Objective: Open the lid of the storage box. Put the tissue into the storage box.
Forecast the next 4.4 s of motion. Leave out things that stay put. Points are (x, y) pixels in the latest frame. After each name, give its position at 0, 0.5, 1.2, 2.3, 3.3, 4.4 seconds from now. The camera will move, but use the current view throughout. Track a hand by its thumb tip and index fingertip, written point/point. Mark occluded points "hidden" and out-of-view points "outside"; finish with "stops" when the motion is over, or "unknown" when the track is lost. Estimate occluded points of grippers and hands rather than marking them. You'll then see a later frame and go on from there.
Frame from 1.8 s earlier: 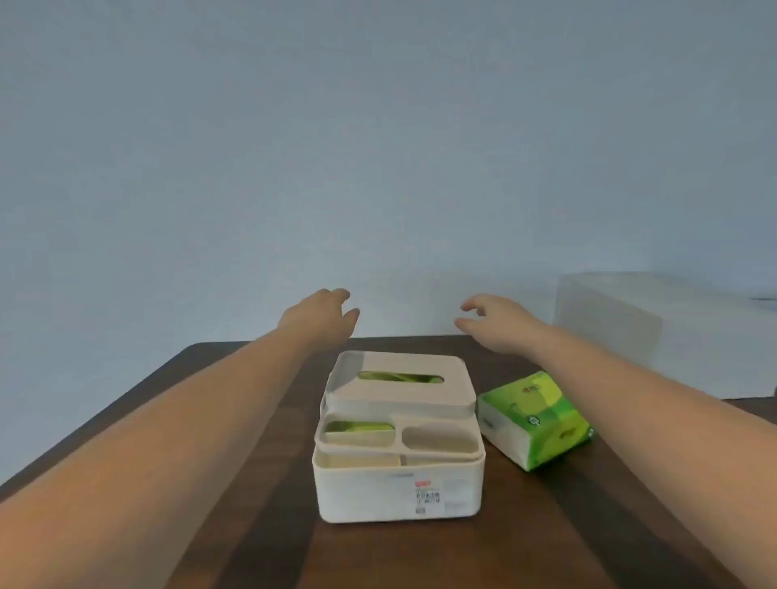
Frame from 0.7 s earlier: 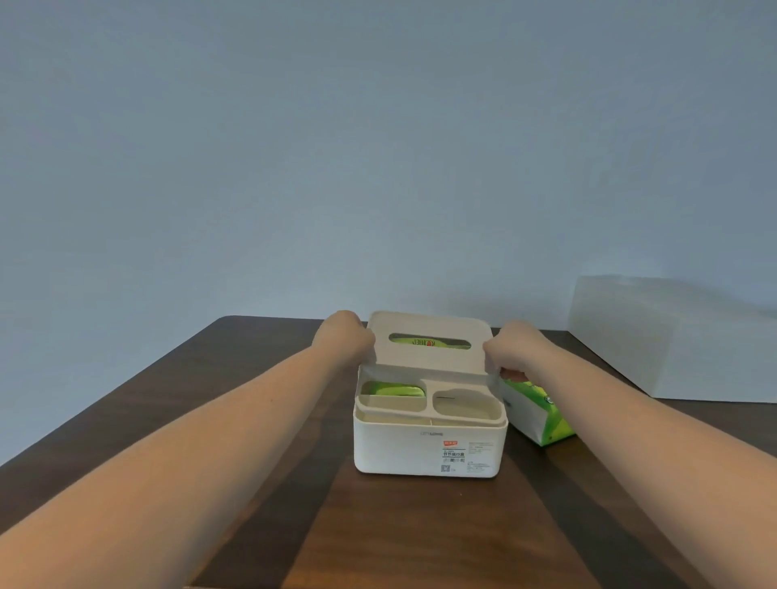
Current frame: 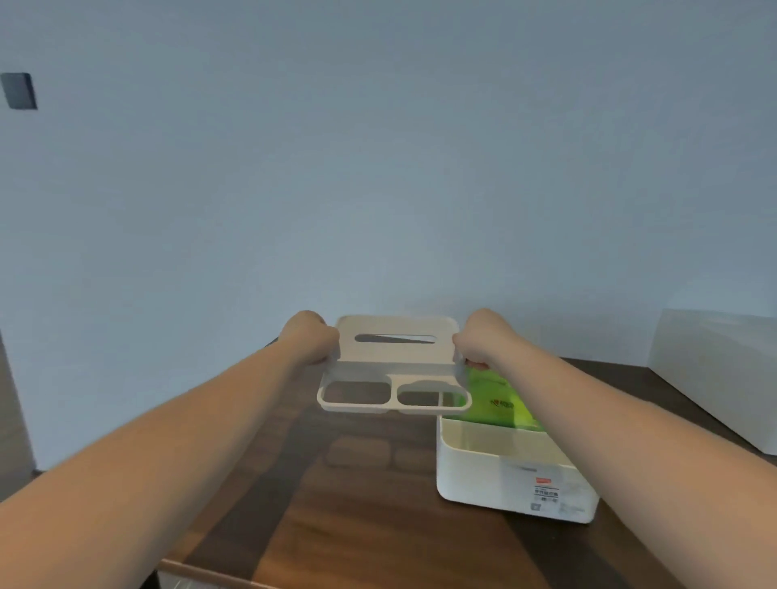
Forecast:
white slotted storage box lid: (396, 362) (323, 399) (327, 428) (337, 431) stops
crumpled green tissue pack: (500, 400) (500, 400) (500, 400) (513, 394) (429, 349) (418, 360)
full green tissue pack: (639, 449) (639, 449) (639, 449) (639, 449) (626, 436) (514, 379)
left hand: (324, 346)/(325, 345) (257, 389)/(260, 385) (278, 391)/(282, 389) (485, 383)/(475, 366) (400, 341)/(399, 335) (361, 346)/(348, 330)
right hand: (470, 347)/(469, 353) (384, 399)/(390, 398) (388, 396)/(389, 400) (665, 418)/(606, 380) (590, 445)/(572, 384) (485, 388)/(475, 326)

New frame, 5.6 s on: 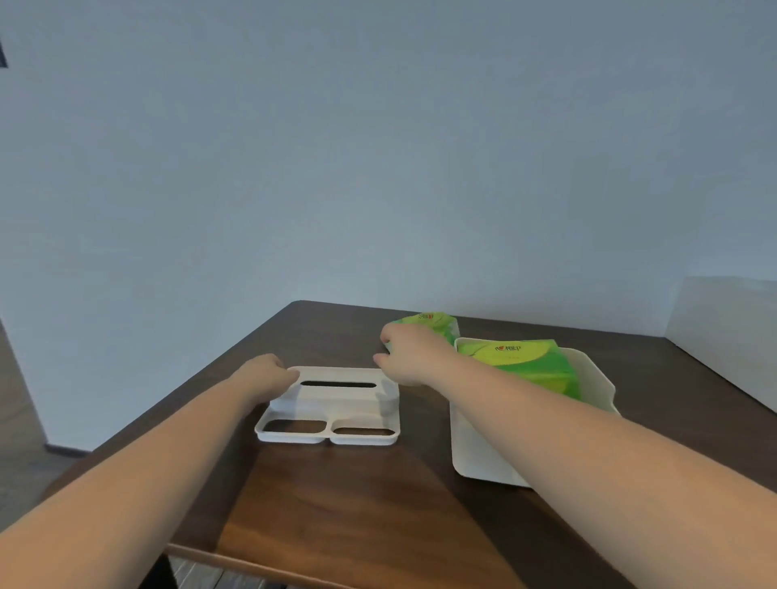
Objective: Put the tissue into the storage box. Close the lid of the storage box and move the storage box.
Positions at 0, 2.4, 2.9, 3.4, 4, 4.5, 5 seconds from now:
white slotted storage box lid: (333, 403) hidden (518, 380) (520, 381) (529, 383) (530, 378) (599, 353)
white storage box: (516, 425) (516, 425) (516, 425) (516, 425) (526, 436) (522, 432) (594, 400)
full green tissue pack: (522, 368) (522, 368) (522, 368) (522, 368) (533, 369) (535, 365) (603, 339)

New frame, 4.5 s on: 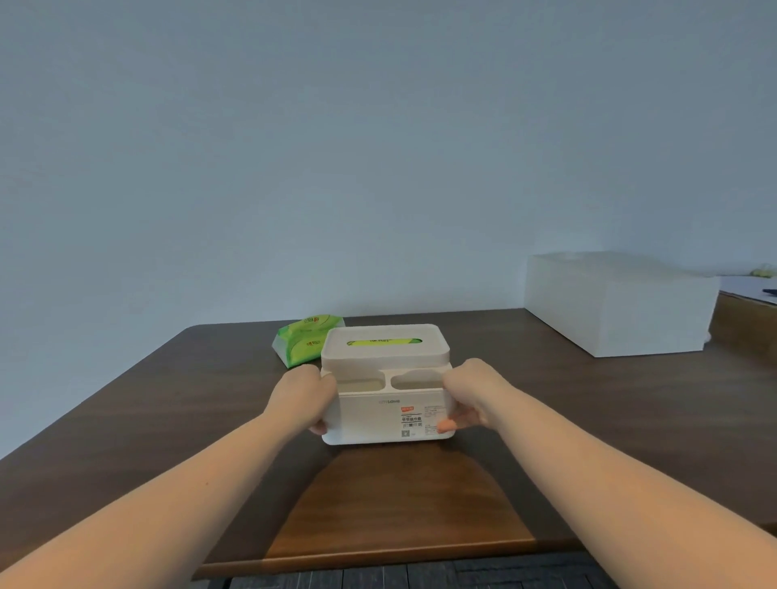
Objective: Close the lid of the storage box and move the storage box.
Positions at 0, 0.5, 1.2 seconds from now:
white slotted storage box lid: (386, 356) (452, 325) (502, 292)
white storage box: (386, 404) (452, 367) (505, 321)
full green tissue pack: (384, 344) (447, 315) (498, 285)
left hand: (319, 379)/(321, 397) (402, 343)/(405, 359) (466, 305)/(469, 314)
right hand: (443, 396)/(438, 391) (514, 353)/(508, 355) (547, 308)/(544, 313)

